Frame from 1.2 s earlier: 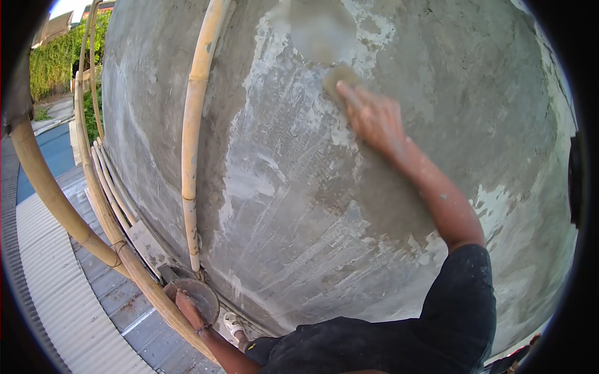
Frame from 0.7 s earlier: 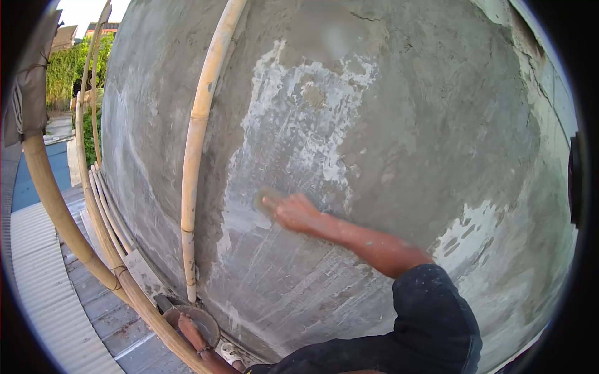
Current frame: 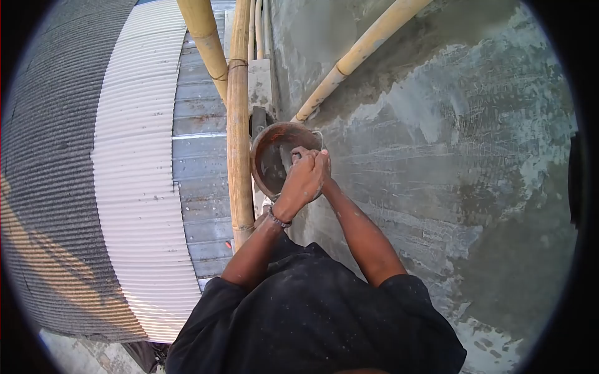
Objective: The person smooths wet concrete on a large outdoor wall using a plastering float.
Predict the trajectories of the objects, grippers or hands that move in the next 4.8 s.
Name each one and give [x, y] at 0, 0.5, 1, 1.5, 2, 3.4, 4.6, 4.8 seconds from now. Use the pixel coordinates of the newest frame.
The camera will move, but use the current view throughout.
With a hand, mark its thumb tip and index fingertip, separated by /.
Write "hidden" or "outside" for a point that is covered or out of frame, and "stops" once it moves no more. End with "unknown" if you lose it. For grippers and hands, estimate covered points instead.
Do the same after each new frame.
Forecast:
small grey plastering float: [291, 159] [311, 159] [335, 159] [363, 159] hidden hidden hidden hidden
round brown bucket: [285, 161] [318, 167] [316, 168] [299, 161] [270, 149] [254, 147] hidden hidden
left hand: [325, 152]/[320, 160] [351, 166]/[339, 176] [346, 150]/[338, 161] [325, 132]/[327, 148] [277, 122]/[278, 139] [261, 124]/[259, 143] unknown
right hand: [292, 161]/[296, 158] [291, 174]/[293, 163] [309, 161]/[307, 146] [366, 148]/[364, 142] unknown

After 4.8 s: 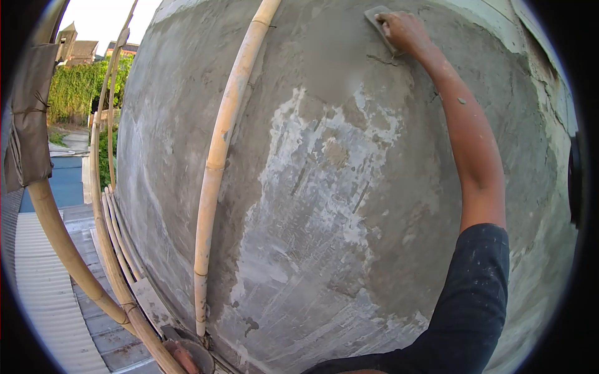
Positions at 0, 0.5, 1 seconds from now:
small grey plastering float: [385, 30] [280, 114] [220, 351]
round brown bucket: hidden [199, 357] [214, 355]
right hand: [386, 22]/[379, 15] [280, 108]/[273, 104] [214, 353]/[209, 351]

